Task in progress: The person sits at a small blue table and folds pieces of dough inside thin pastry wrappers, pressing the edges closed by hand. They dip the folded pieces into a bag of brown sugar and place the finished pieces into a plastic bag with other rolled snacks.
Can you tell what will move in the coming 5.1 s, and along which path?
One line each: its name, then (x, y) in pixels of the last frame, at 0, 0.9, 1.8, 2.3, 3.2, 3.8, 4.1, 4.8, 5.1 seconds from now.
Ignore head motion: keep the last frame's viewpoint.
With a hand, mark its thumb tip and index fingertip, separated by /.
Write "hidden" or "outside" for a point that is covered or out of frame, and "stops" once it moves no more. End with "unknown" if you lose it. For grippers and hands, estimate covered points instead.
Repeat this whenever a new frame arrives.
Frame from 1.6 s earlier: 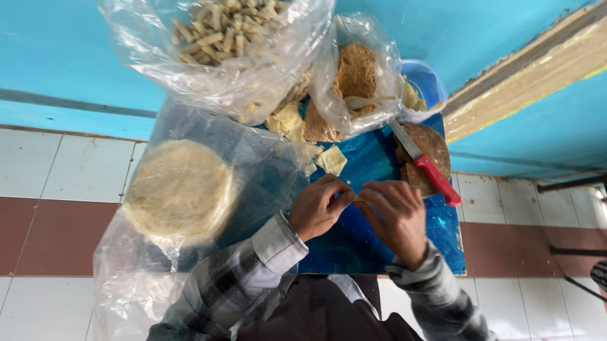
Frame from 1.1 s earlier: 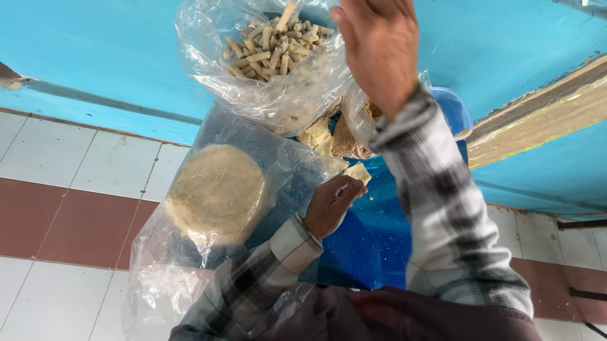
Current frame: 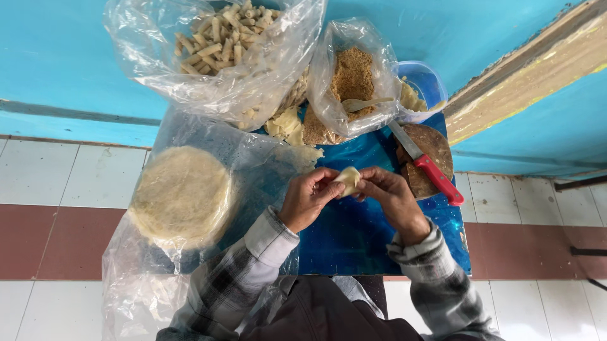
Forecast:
larger pastry wrapper piece: (348, 180) (359, 196) (380, 187) (379, 190) (382, 195) (351, 209) stops
small triangular pastry wrapper piece: hidden hidden (356, 183) (355, 203) (349, 208) (345, 199) (347, 201) (350, 202) (355, 180)
torn pastry wrapper scrap: hidden hidden (325, 166) (310, 141) hidden hidden hidden hidden hidden
left hand: (344, 185)/(344, 179) (353, 196)/(352, 191) (319, 167)/(324, 168) (310, 152)/(305, 135) (348, 205)/(351, 203) (342, 199)/(347, 192) (346, 211)/(343, 192) (345, 200)/(343, 191) (350, 186)/(352, 166)
right hand: (364, 183)/(357, 179) (358, 205)/(360, 196) (401, 189)/(395, 185) (401, 187)/(392, 183) (407, 194)/(398, 187) (352, 220)/(358, 208) (353, 211)/(354, 197) (365, 203)/(365, 199) (369, 182)/(371, 176)

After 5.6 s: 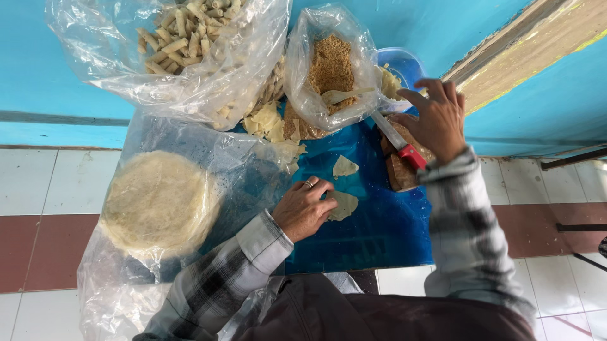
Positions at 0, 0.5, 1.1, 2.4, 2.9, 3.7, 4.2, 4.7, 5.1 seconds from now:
left hand: (331, 214)/(331, 208) (321, 208)/(323, 207) (315, 207)/(320, 211) (310, 208)/(316, 211) (312, 211)/(313, 211) (314, 215)/(309, 210) (317, 209)/(313, 208) stops
right hand: (394, 119)/(400, 96) (404, 102)/(391, 92) (359, 198)/(332, 186) (356, 201)/(332, 190) (353, 208)/(329, 194) (333, 73)/(322, 80) (359, 81)/(358, 79) (358, 75)/(360, 74) (342, 77)/(342, 76)

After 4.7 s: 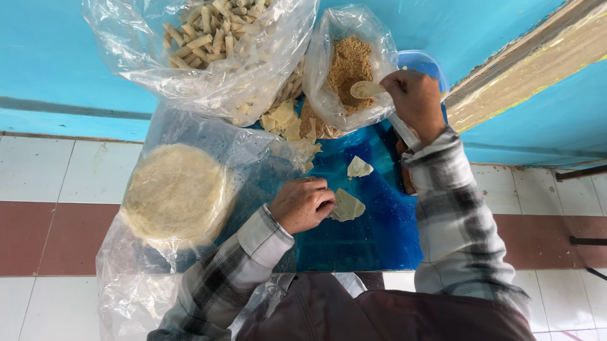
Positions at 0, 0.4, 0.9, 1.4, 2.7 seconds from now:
pale plastic spoon: (370, 89) (360, 91) (382, 95) (371, 190) (375, 195)
left hand: (333, 208)/(328, 206) (333, 207)/(329, 205) (337, 204)/(331, 205) (342, 194)/(337, 175) (334, 225)/(327, 209)
right hand: (381, 75)/(382, 74) (364, 77)/(364, 77) (397, 87)/(396, 83) (387, 181)/(383, 177) (394, 192)/(389, 186)

